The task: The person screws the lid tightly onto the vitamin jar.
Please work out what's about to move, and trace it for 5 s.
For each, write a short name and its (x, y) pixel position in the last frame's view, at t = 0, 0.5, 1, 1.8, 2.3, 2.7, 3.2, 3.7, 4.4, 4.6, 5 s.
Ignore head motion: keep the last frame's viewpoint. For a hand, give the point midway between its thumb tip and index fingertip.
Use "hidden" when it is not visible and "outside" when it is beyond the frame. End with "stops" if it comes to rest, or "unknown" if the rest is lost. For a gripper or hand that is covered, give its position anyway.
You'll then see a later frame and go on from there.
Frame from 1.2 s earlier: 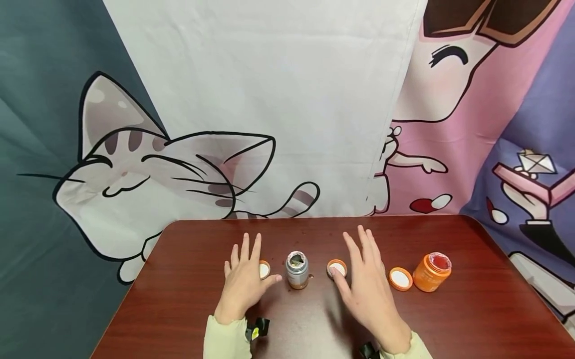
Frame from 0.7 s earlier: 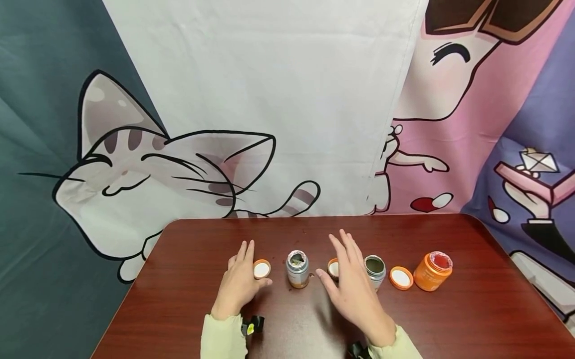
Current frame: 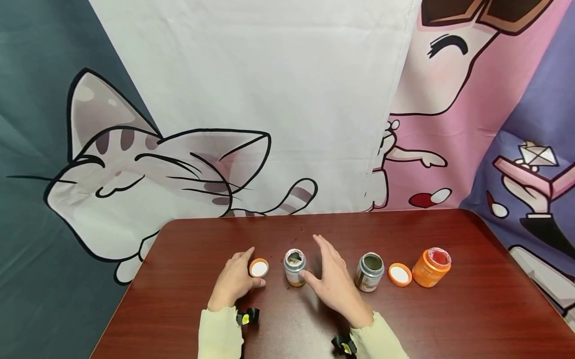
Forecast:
gray jar lid with orange rim: (259, 268) (259, 268) (258, 269) (258, 263) (261, 258) (266, 258) (271, 256) (273, 258) (275, 255) (278, 253) (285, 252)
left hand: (258, 267) (260, 269) (259, 272) (258, 265) (263, 259) (268, 258) (273, 257) (276, 259) (279, 252) (282, 250) (289, 250)
right hand: (307, 254) (300, 257) (297, 262) stops

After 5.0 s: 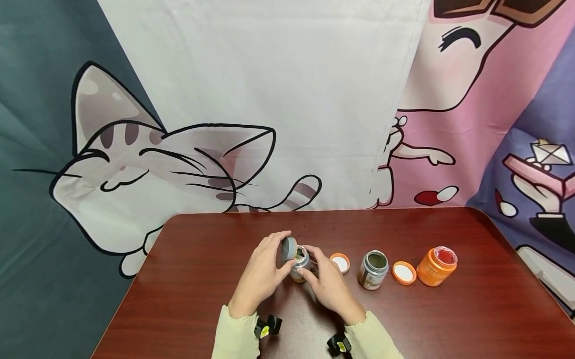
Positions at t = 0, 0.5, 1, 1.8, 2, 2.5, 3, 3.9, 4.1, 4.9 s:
gray jar lid with orange rim: (288, 249) (295, 251) stops
left hand: (293, 248) (300, 249) (304, 251) stops

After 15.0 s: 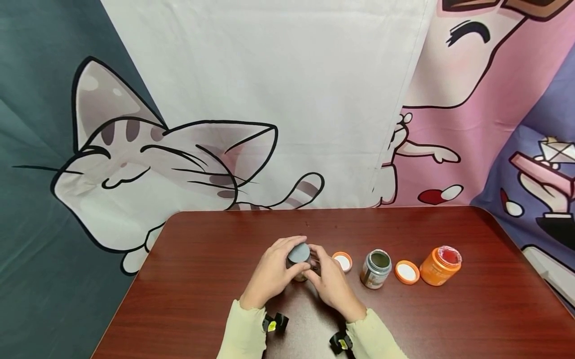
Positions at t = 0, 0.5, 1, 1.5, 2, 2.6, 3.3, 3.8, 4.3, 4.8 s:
right hand: (303, 259) (303, 259) (304, 260) (303, 259) (304, 260) (302, 259) (300, 260) (301, 259) (303, 258) (317, 255)

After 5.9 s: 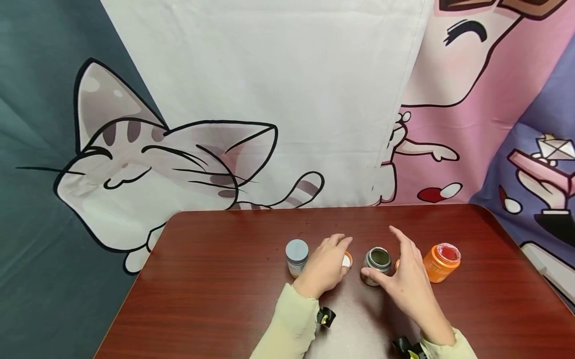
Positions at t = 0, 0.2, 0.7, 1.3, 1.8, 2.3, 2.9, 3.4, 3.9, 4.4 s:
gray jar lid with orange rim: (346, 260) (346, 260) (343, 258) (345, 257) (346, 253) (347, 245) (356, 242) (368, 245) (375, 251) (377, 253)
left hand: (349, 253) (349, 259) (348, 263) (347, 261) (348, 256) (355, 246) (364, 252) (375, 259) (383, 261) (386, 264)
right hand: (377, 250) (378, 255) (376, 263) (374, 262) (374, 263) (374, 263) (375, 263) stops

